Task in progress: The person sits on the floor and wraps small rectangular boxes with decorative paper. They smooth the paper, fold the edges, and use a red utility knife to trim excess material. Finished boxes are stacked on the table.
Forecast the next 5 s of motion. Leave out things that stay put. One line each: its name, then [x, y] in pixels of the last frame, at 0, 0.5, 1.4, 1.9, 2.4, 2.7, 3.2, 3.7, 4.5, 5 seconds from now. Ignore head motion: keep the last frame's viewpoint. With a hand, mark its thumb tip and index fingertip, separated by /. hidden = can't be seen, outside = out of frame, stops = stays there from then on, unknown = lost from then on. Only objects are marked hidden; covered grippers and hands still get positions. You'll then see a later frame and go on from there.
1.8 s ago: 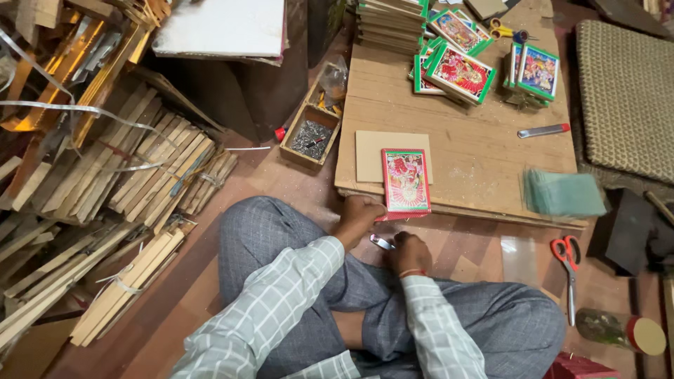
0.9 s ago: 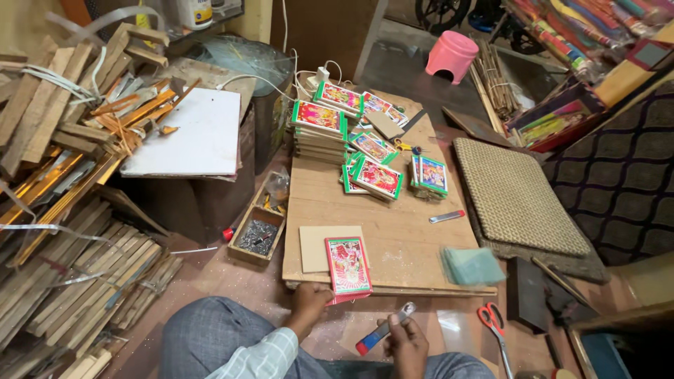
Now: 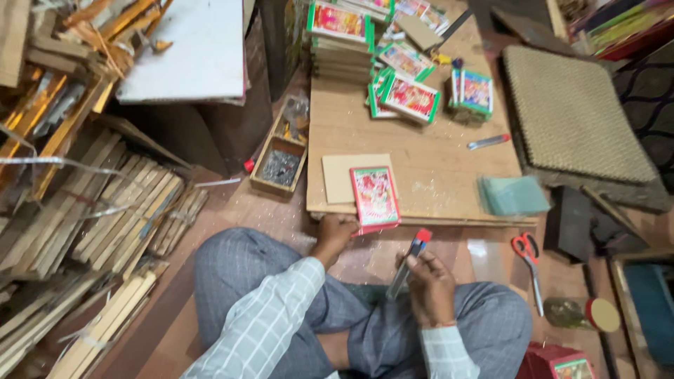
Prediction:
red-edged framed deity picture: [375, 197] [375, 197] [375, 197] [375, 197] [375, 197] [375, 197] [375, 197] [375, 198] [391, 176] [380, 182]
dark utility knife with red end: [409, 263] [406, 257] [386, 273] [373, 256] [361, 251] [360, 247] [357, 280] [361, 285] [369, 292] [369, 292]
left hand: [358, 224]/[359, 227] [360, 225]/[360, 229] [361, 225]/[362, 228] [362, 225]/[363, 226] [361, 225]/[364, 230] [361, 225]/[364, 229] [342, 189]/[336, 170] [345, 179]/[326, 157] [378, 179]/[366, 153] [374, 175]/[373, 172]
right hand: [412, 260]/[415, 252] [422, 260]/[420, 252] [398, 274]/[396, 260] [384, 272]/[391, 247] [374, 263]/[374, 237] [372, 262]/[370, 234] [369, 263]/[375, 252] [353, 237]/[372, 220] [408, 191]/[416, 182] [403, 183]/[401, 180]

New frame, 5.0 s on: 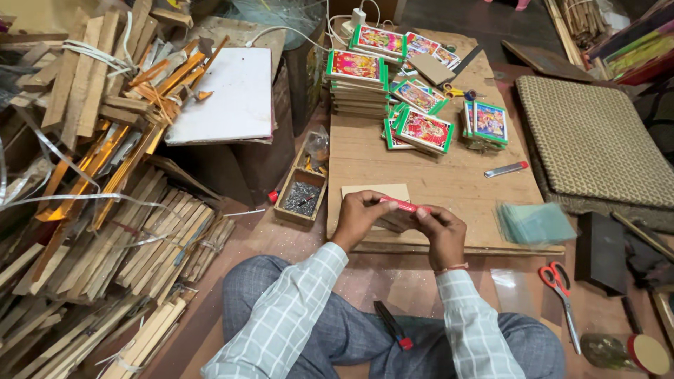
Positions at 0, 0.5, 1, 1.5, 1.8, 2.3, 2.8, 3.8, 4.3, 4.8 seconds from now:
dark utility knife with red end: [393, 325] [393, 325] [393, 325] [393, 325] [393, 325] [393, 325] [393, 325] [413, 250] [415, 246] [414, 243]
left hand: [393, 205]/[391, 202] [387, 199]/[386, 199] [390, 196]/[384, 201] [389, 194]/[384, 202] [381, 195]/[377, 194] [384, 191]/[383, 197] [385, 194]/[384, 200] [386, 203]/[387, 207] [389, 206]/[390, 211] [390, 207]/[390, 212]
right hand: [422, 212]/[419, 209] [411, 200]/[408, 200] [405, 201]/[406, 198] [403, 200]/[401, 201] [402, 198]/[401, 200] [411, 203]/[417, 194] [408, 209]/[404, 201] [416, 264]/[427, 246] [418, 262]/[428, 243] [419, 257]/[426, 239]

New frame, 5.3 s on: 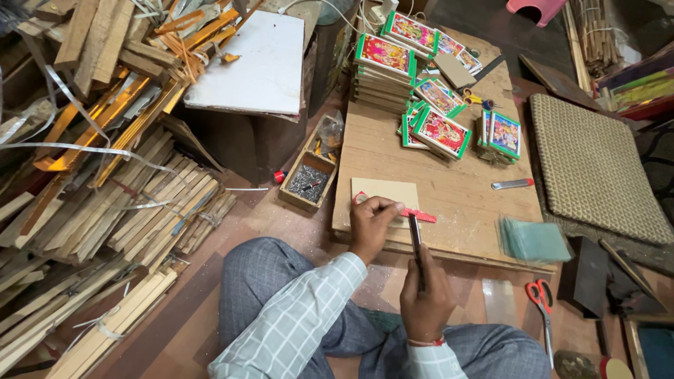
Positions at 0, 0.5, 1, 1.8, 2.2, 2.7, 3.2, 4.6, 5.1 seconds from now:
red-edged framed deity picture: [409, 216] [409, 217] [408, 216] [404, 215] [402, 215] [403, 214] [407, 214] [397, 209] [401, 206]
dark utility knife with red end: [416, 247] [416, 247] [431, 246] [378, 317] stops
left hand: [400, 205]/[399, 209] [400, 206]/[398, 210] [399, 207]/[399, 210] [392, 203]/[391, 203] [392, 203]/[391, 205] [394, 203]/[392, 205] [395, 203]/[394, 205] [395, 196]/[394, 198] [395, 202]/[397, 195]
right hand: [413, 262]/[424, 246] [412, 262]/[422, 245] [425, 263]/[437, 252] [415, 225]/[414, 215] [419, 224]/[418, 214] [430, 213]/[426, 212] [438, 211]/[437, 204] [413, 217]/[416, 208] [411, 205]/[414, 198]

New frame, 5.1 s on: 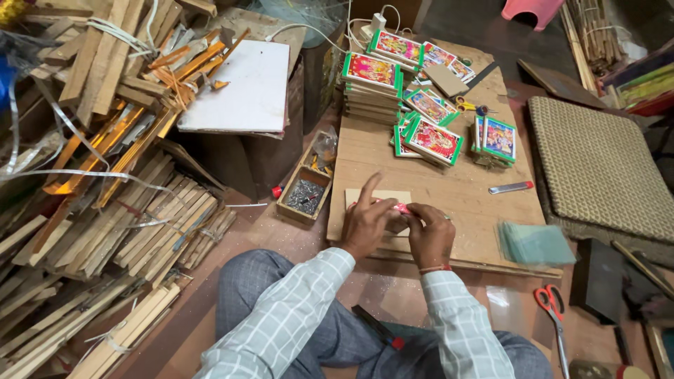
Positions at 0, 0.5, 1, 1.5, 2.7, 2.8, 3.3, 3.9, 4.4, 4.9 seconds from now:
left hand: [390, 211]/[392, 204] [393, 214]/[392, 204] [397, 208]/[392, 202] [398, 212]/[395, 204] [409, 219]/[416, 202] [407, 219]/[413, 198] [411, 220]/[404, 191] [405, 217]/[410, 202] [404, 215]/[406, 207] [400, 214]/[400, 207]
right hand: [407, 214]/[410, 207] [409, 216]/[411, 209] [412, 212]/[427, 201] [380, 235]/[390, 235] [377, 271]/[392, 261] [382, 255]/[386, 248] [416, 215]/[419, 209] [415, 216]/[416, 209] [421, 210]/[421, 202] [435, 207]/[424, 200]

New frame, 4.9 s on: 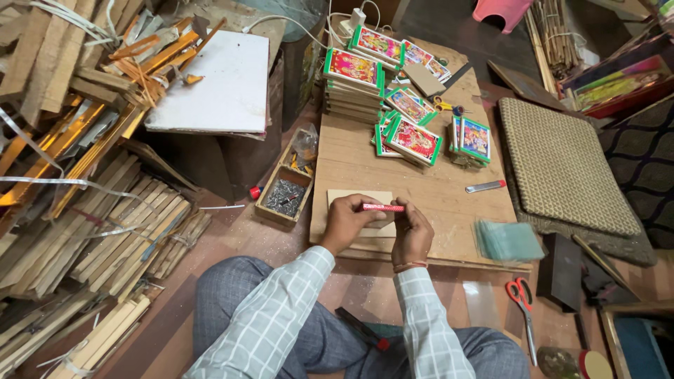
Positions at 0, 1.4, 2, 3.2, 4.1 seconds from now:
red-edged framed deity picture: [382, 211] [381, 312] [431, 325] outside outside
left hand: [380, 213]/[379, 206] [373, 252]/[379, 248] [385, 320]/[391, 313] [370, 291]/[374, 287] [364, 267]/[360, 251]
right hand: [413, 205]/[403, 198] [416, 272]/[410, 267] [458, 322]/[475, 312] outside [441, 252]/[453, 239]

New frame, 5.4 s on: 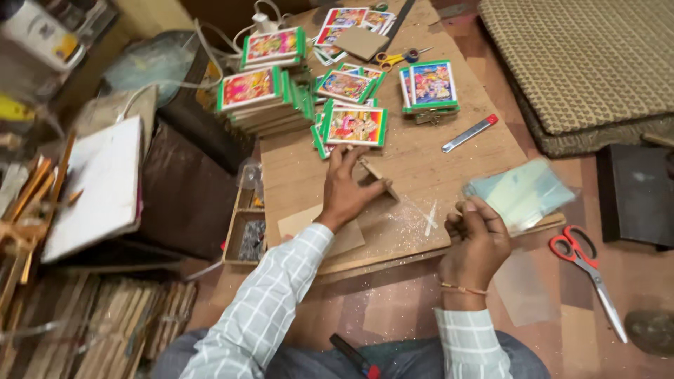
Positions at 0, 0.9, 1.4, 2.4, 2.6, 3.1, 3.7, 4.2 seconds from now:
small red tape roll: hidden [288, 239] [277, 200] stops
green-edged red deity picture: [377, 179] [360, 229] [347, 241] [349, 244] [347, 243] [346, 243] [348, 242] [343, 239]
clear plastic sheet: [524, 288] [524, 288] [524, 288] [524, 288] [524, 288] [524, 288] [524, 288] [509, 170]
left hand: [390, 181]/[368, 143] [304, 248]/[298, 235] [282, 200]/[283, 188] [337, 220]/[329, 202] [332, 271]/[318, 238] [329, 269]/[315, 242] [325, 254]/[317, 241] [335, 250]/[330, 232]
right hand: [470, 206]/[473, 199] [387, 220]/[384, 218] [372, 247]/[379, 220] [376, 264]/[376, 222] [377, 259]/[373, 225] [499, 193]/[526, 183] [550, 206]/[559, 209] [515, 209]/[513, 204]

